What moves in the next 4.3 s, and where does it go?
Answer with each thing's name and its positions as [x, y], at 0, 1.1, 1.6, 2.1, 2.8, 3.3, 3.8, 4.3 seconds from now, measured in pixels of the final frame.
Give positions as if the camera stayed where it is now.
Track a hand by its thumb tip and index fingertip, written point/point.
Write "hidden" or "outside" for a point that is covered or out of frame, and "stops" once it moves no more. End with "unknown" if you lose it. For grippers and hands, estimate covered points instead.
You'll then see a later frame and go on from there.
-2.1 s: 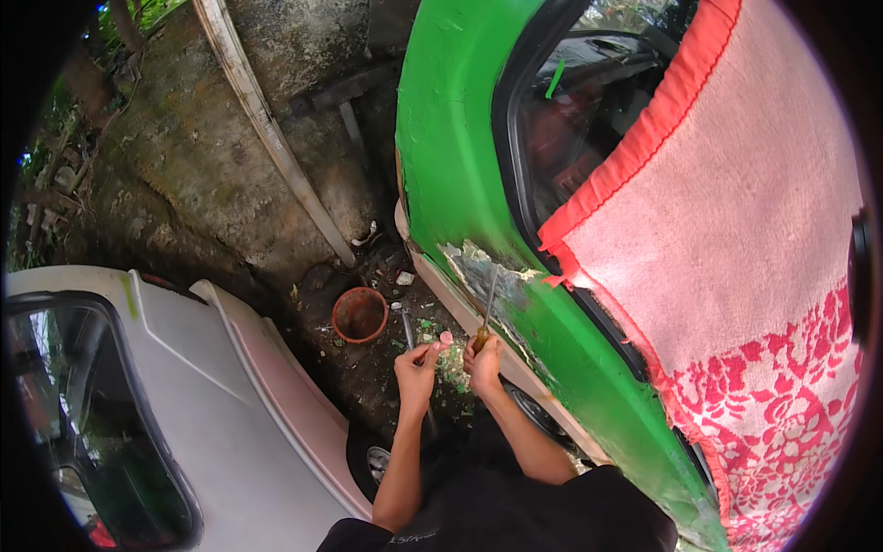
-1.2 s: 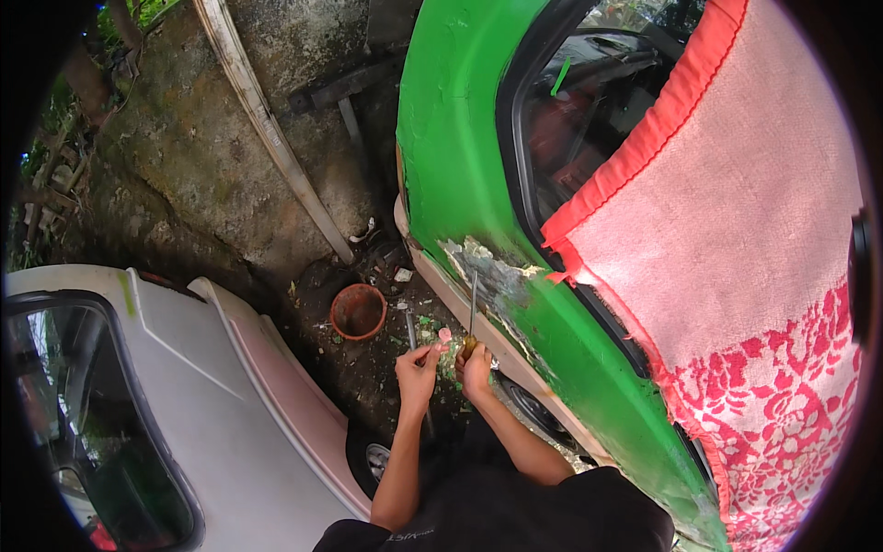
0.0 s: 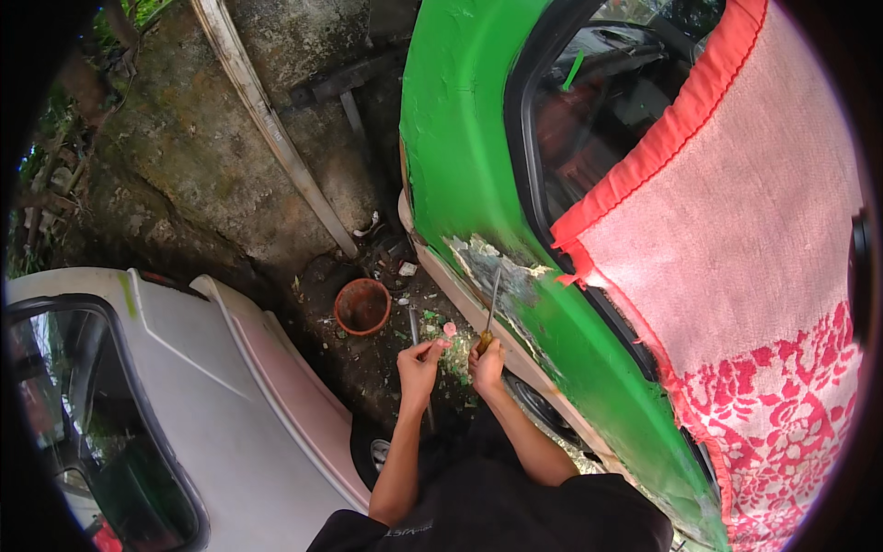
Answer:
yellow-handled screwdriver: [491, 317] [489, 302] [483, 297] [487, 300] [482, 301] [470, 318] [481, 302] [473, 316]
right hand: [496, 329]/[477, 348] [494, 319]/[478, 339] [491, 313]/[473, 333] [485, 323]/[467, 339] [480, 320]/[463, 340] [480, 330]/[461, 354] [480, 314]/[464, 336] [477, 328]/[461, 354]

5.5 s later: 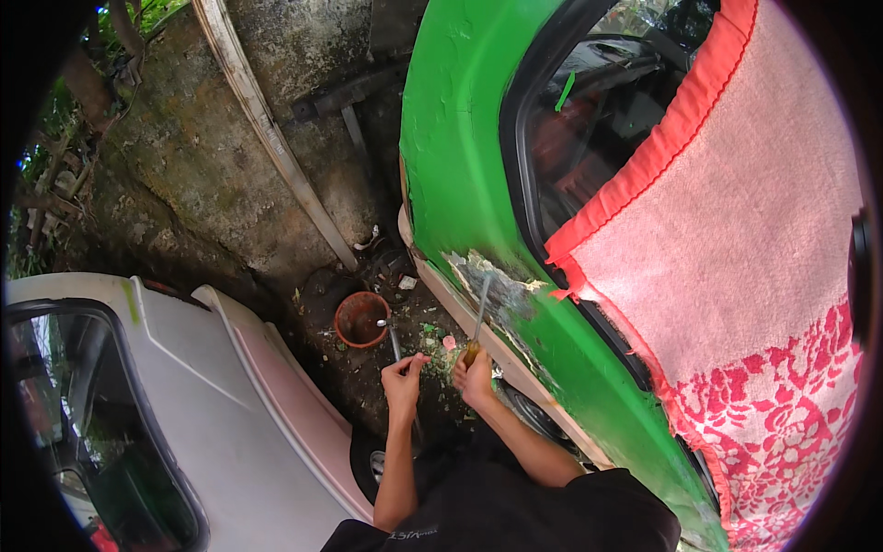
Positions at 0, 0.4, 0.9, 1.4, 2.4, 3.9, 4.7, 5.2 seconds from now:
yellow-handled screwdriver: [479, 326] [475, 319] [475, 334] [483, 320] [495, 296] [475, 332] [479, 317] [468, 339]
right hand: [476, 344]/[462, 368] [477, 334]/[462, 357] [478, 350]/[461, 370] [481, 336]/[467, 357] [492, 311]/[472, 336] [479, 344]/[463, 369] [483, 333]/[464, 355] [474, 351]/[458, 375]

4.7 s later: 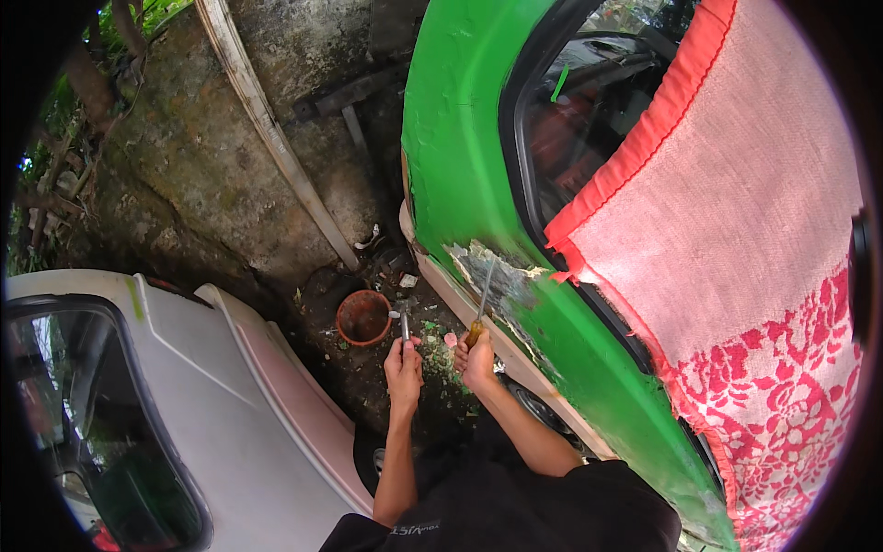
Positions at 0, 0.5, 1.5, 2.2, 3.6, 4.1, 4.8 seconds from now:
yellow-handled screwdriver: [481, 309] [470, 331] [478, 328] [504, 323] [508, 326] [516, 330] [515, 332]
left hand: [409, 342]/[419, 344] [409, 346]/[417, 354] [411, 350]/[419, 358] [410, 350]/[418, 359] [421, 353]/[427, 363] [423, 350]/[429, 361] [420, 357]/[427, 367]
right hand: [485, 325]/[467, 348] [477, 343]/[461, 367] [486, 340]/[471, 364] [504, 362]/[510, 336] [515, 360]/[510, 338] [528, 369]/[521, 347] [528, 365]/[521, 344]

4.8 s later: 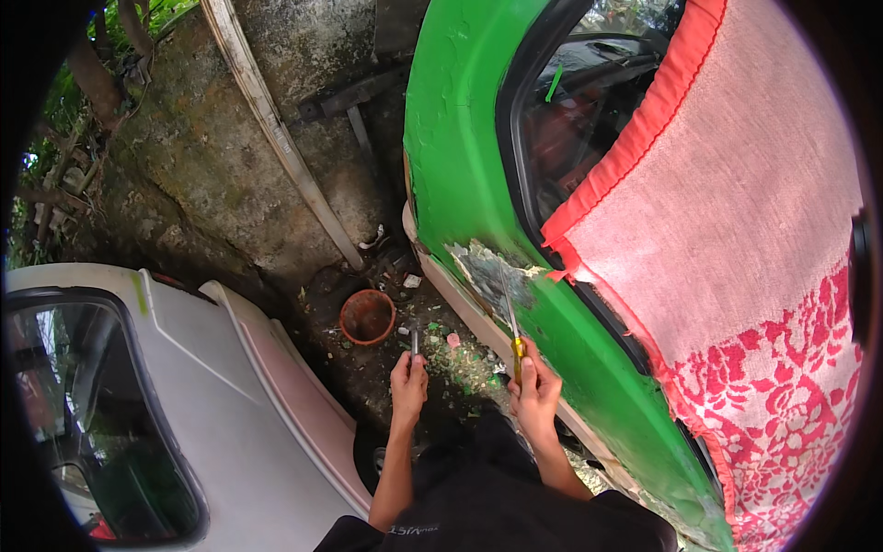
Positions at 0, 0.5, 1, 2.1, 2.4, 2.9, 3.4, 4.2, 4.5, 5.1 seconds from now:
yellow-handled screwdriver: [515, 331] [516, 326] [523, 320] [526, 336] [527, 334] [530, 324] [521, 319] [543, 331] [536, 335] [530, 322]
small metal hammer: [414, 363] [421, 372] [427, 376] [437, 386] [439, 381] [439, 381] [440, 372] [446, 372] [448, 378] [434, 369]
left hand: [421, 354]/[427, 365] [427, 362]/[433, 373] [432, 371]/[439, 380] [443, 380]/[449, 389] [446, 377]/[450, 387] [446, 374]/[451, 385] [445, 366]/[450, 377] [452, 365]/[457, 376] [454, 371]/[459, 383] [439, 363]/[444, 375]
right hand: [527, 364]/[520, 343] [528, 355]/[523, 334] [539, 357]/[533, 334] [543, 366]/[536, 345] [536, 363]/[535, 342] [549, 360]/[547, 339] [542, 350]/[542, 327] [559, 367]/[559, 344] [554, 371]/[553, 348] [548, 353]/[547, 331]

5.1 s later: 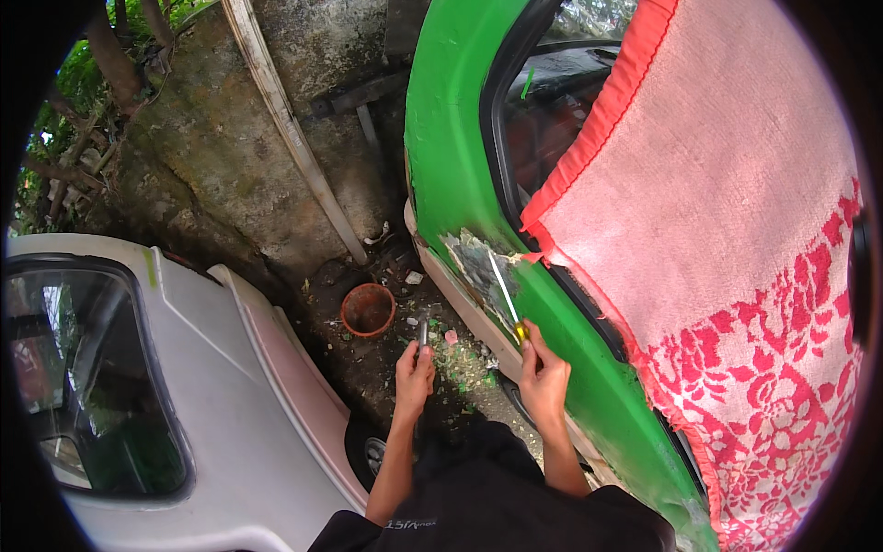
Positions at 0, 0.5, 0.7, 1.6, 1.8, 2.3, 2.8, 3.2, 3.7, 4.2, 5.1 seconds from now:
yellow-handled screwdriver: [512, 309] [467, 265] [497, 303] [478, 289] [473, 284] [481, 292] stops
small metal hammer: [421, 352] [423, 353] [410, 354] [401, 352] stops
left hand: [426, 347]/[431, 359] [429, 349]/[435, 360] [416, 349]/[421, 363] [408, 347]/[412, 358] [407, 344]/[412, 354] [403, 341]/[408, 353] unknown
right hand: [529, 339]/[529, 319] [484, 293]/[484, 275] [513, 332]/[511, 315] [493, 310]/[488, 297] [488, 306]/[483, 294] [495, 316]/[489, 303] [494, 316]/[494, 298] [495, 321]/[493, 304] [496, 317]/[493, 302] [489, 320]/[486, 306] [500, 318]/[492, 307]

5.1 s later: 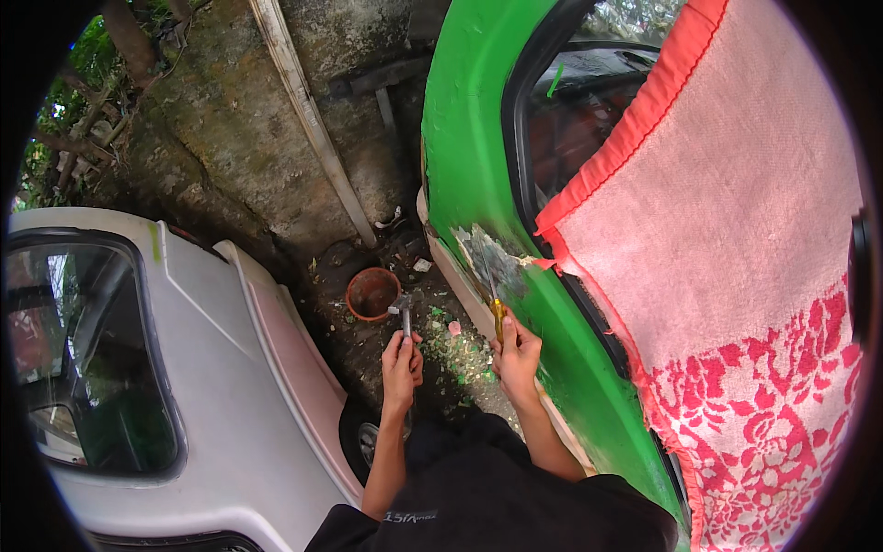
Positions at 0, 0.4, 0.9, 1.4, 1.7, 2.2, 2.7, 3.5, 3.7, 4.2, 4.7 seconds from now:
yellow-handled screwdriver: [494, 293] [486, 289] [490, 295] [483, 282] [492, 296] [483, 287] [499, 302] [496, 300] [481, 279] [489, 291] [496, 299]
left hand: [410, 338]/[421, 343] [394, 335]/[404, 336] [407, 335]/[417, 338] [409, 337]/[419, 340] [413, 338]/[422, 341] [423, 338]/[431, 335] [422, 335]/[419, 313] [408, 333]/[408, 309] [412, 329]/[412, 306] unknown
right hand: [508, 318]/[501, 305] [495, 317]/[490, 305] [501, 322]/[494, 311] [492, 306]/[488, 294] [501, 326]/[496, 312] [495, 311]/[484, 301] [507, 326]/[497, 325] [506, 330]/[502, 310] [491, 305]/[486, 286] [499, 320]/[497, 301] [508, 327]/[505, 306]

